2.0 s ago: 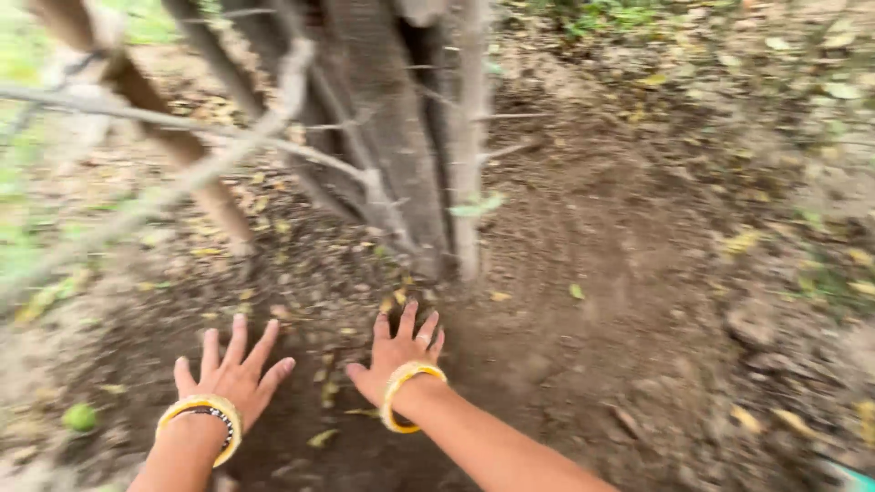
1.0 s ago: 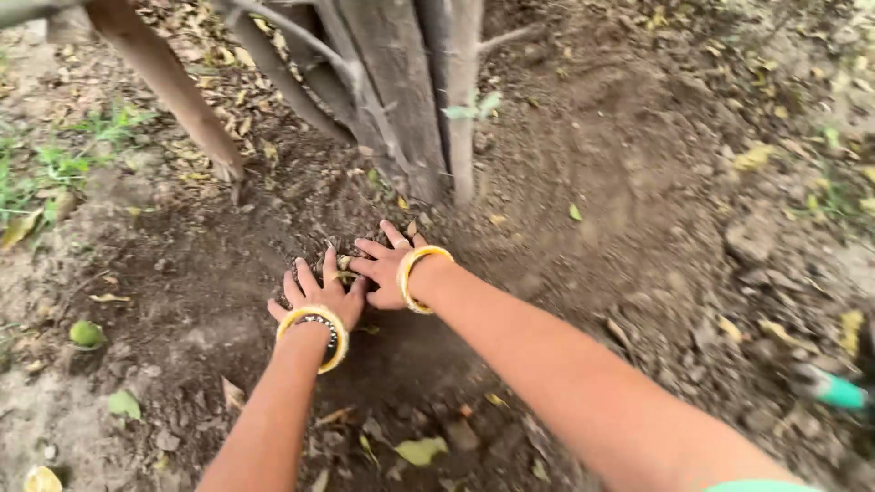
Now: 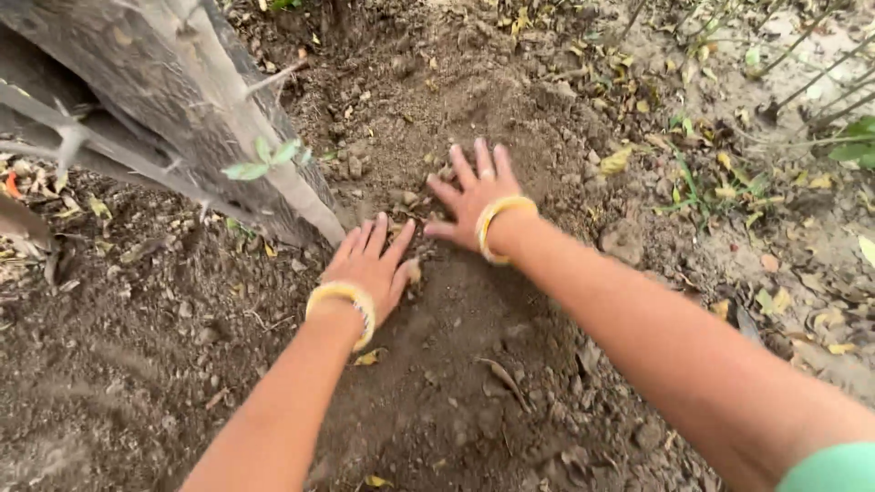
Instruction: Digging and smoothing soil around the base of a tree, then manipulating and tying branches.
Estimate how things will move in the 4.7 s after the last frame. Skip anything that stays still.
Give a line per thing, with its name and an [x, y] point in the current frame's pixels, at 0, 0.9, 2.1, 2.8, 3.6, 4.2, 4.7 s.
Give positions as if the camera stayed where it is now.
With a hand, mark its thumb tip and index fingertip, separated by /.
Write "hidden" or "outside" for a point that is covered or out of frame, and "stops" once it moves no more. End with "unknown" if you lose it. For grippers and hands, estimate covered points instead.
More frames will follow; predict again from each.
left hand: [409, 263]/[407, 219] [38, 406]/[4, 355] [409, 249]/[374, 227] [414, 258]/[392, 211] [164, 354]/[121, 313] [282, 282]/[211, 246] [226, 177]/[131, 137]
right hand: [426, 228]/[429, 176] [40, 461]/[58, 390] [417, 282]/[387, 231] [402, 221]/[393, 185] [195, 422]/[228, 335] [359, 340]/[360, 272] [302, 408]/[326, 334]

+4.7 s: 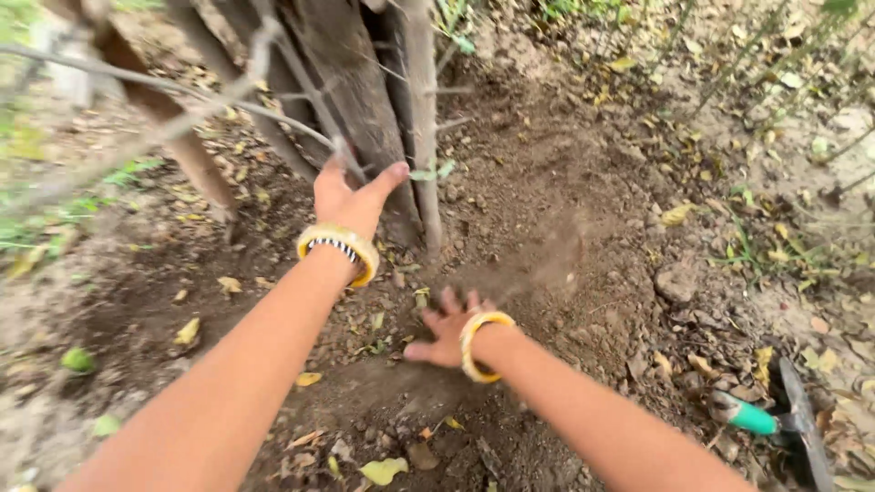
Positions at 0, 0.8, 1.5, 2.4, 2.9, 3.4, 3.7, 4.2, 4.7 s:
thin thorny gray branch: [150, 141] [150, 141] [150, 141] [150, 141] [2, 267] outside outside outside outside
left hand: [404, 168]/[345, 134] [376, 158]/[372, 142] [336, 140]/[331, 106] [239, 98]/[282, 107] [224, 69]/[261, 92] [250, 89]/[274, 90] [250, 108]/[261, 95] [234, 94]/[264, 98] [240, 112]/[263, 115]
right hand: [406, 354]/[423, 307] [441, 192]/[471, 180] [390, 182]/[390, 145] [309, 136]/[321, 138] [283, 123]/[295, 129] [195, 126]/[155, 29] [182, 117]/[181, 76] [171, 152]/[150, 54] [49, 1]/[146, 39]

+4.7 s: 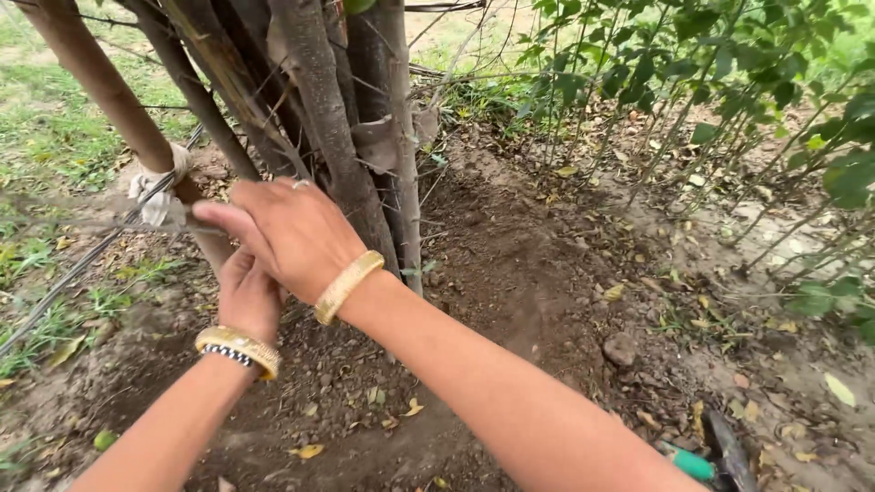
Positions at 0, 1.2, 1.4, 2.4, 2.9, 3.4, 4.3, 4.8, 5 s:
thin thorny gray branch: [130, 227] [73, 275] [116, 260] outside outside outside outside outside outside
left hand: [272, 241]/[287, 241] [298, 244]/[316, 237] [270, 238]/[297, 242] [141, 93]/[123, 80] [136, 108]/[88, 84] [159, 102]/[142, 82] [159, 127]/[170, 132] [179, 138]/[184, 141] [182, 155]/[190, 156]
right hand: [208, 217]/[243, 222] [238, 241]/[246, 241] [233, 247]/[259, 243] [211, 217]/[210, 197] [193, 188]/[224, 215] [186, 202]/[226, 230] [194, 208]/[230, 238] [202, 207]/[240, 239] [203, 209]/[244, 242]

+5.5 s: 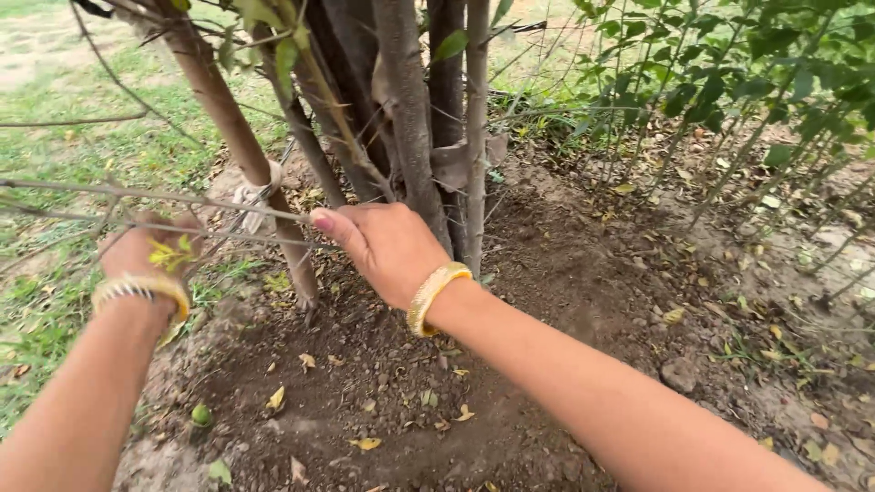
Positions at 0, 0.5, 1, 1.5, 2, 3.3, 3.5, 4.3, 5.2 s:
thin thorny gray branch: [178, 198] [165, 198] [172, 197] [167, 198] [176, 207] [172, 192] [162, 200] [205, 259] [262, 265]
left hand: [137, 210]/[165, 219] [122, 242]/[78, 245] [261, 100]/[279, 75] [296, 130]/[297, 117] [293, 149]/[307, 132] [300, 181]/[310, 180] [242, 162]/[286, 176] [303, 259]/[275, 235] [551, 153]/[564, 130]
right hand: [319, 218]/[324, 226] [315, 218]/[326, 230] [319, 221]/[345, 244] [318, 221]/[343, 243] [316, 223]/[326, 230] [300, 219]/[318, 240] [302, 217]/[314, 234] [391, 239]/[381, 209] [505, 187]/[511, 143]

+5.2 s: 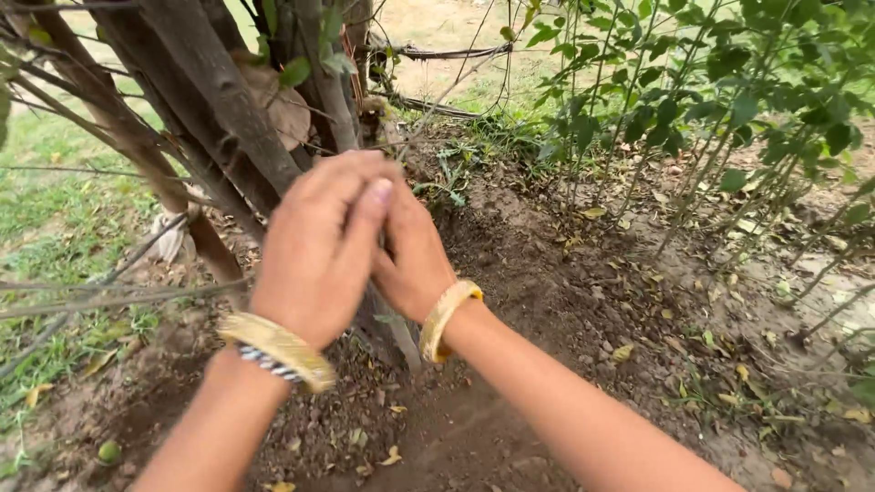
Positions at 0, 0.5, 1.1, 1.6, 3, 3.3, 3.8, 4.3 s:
left hand: [367, 185]/[384, 161] [327, 178]/[342, 157] [347, 205]/[357, 181] [372, 216]/[377, 201] [361, 212]/[387, 189] [370, 207]/[381, 185] [373, 197]/[364, 191] [372, 193]/[368, 189]
right hand: [354, 218]/[361, 173] [332, 213]/[329, 192] [396, 191]/[387, 201] [392, 185]/[386, 198] [404, 191]/[389, 197] [390, 205]/[382, 216] [407, 210]/[389, 236] [401, 223]/[387, 229]

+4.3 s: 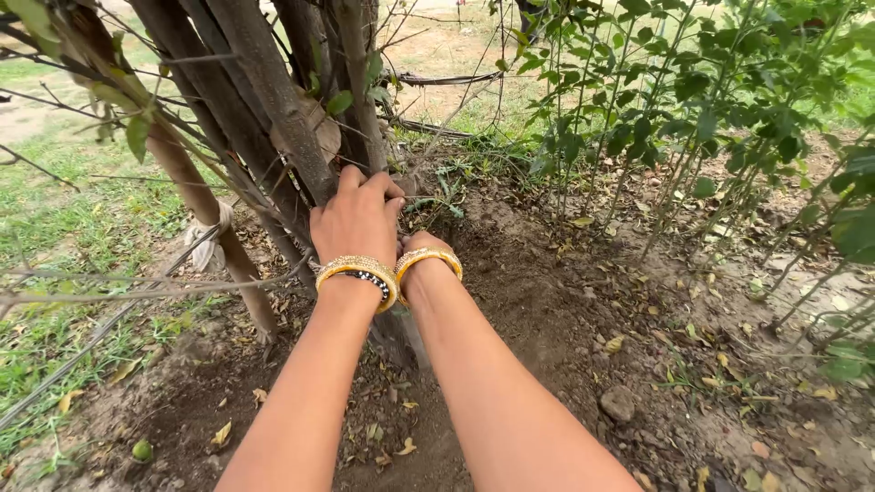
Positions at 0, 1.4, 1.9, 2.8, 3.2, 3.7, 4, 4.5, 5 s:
left hand: [398, 203]/[395, 200] [395, 212]/[394, 206] [389, 218]/[396, 211] [385, 216]/[390, 213] [385, 223]/[390, 219] [382, 221]/[390, 218] [382, 220]/[385, 221] stops
right hand: [416, 230]/[403, 236] [415, 280]/[419, 287] [419, 300]/[421, 293] [413, 286]/[414, 287] [410, 309]/[420, 308] [410, 304]/[407, 290] [402, 272]/[421, 253] [407, 258]/[409, 253] [407, 336]/[399, 324]

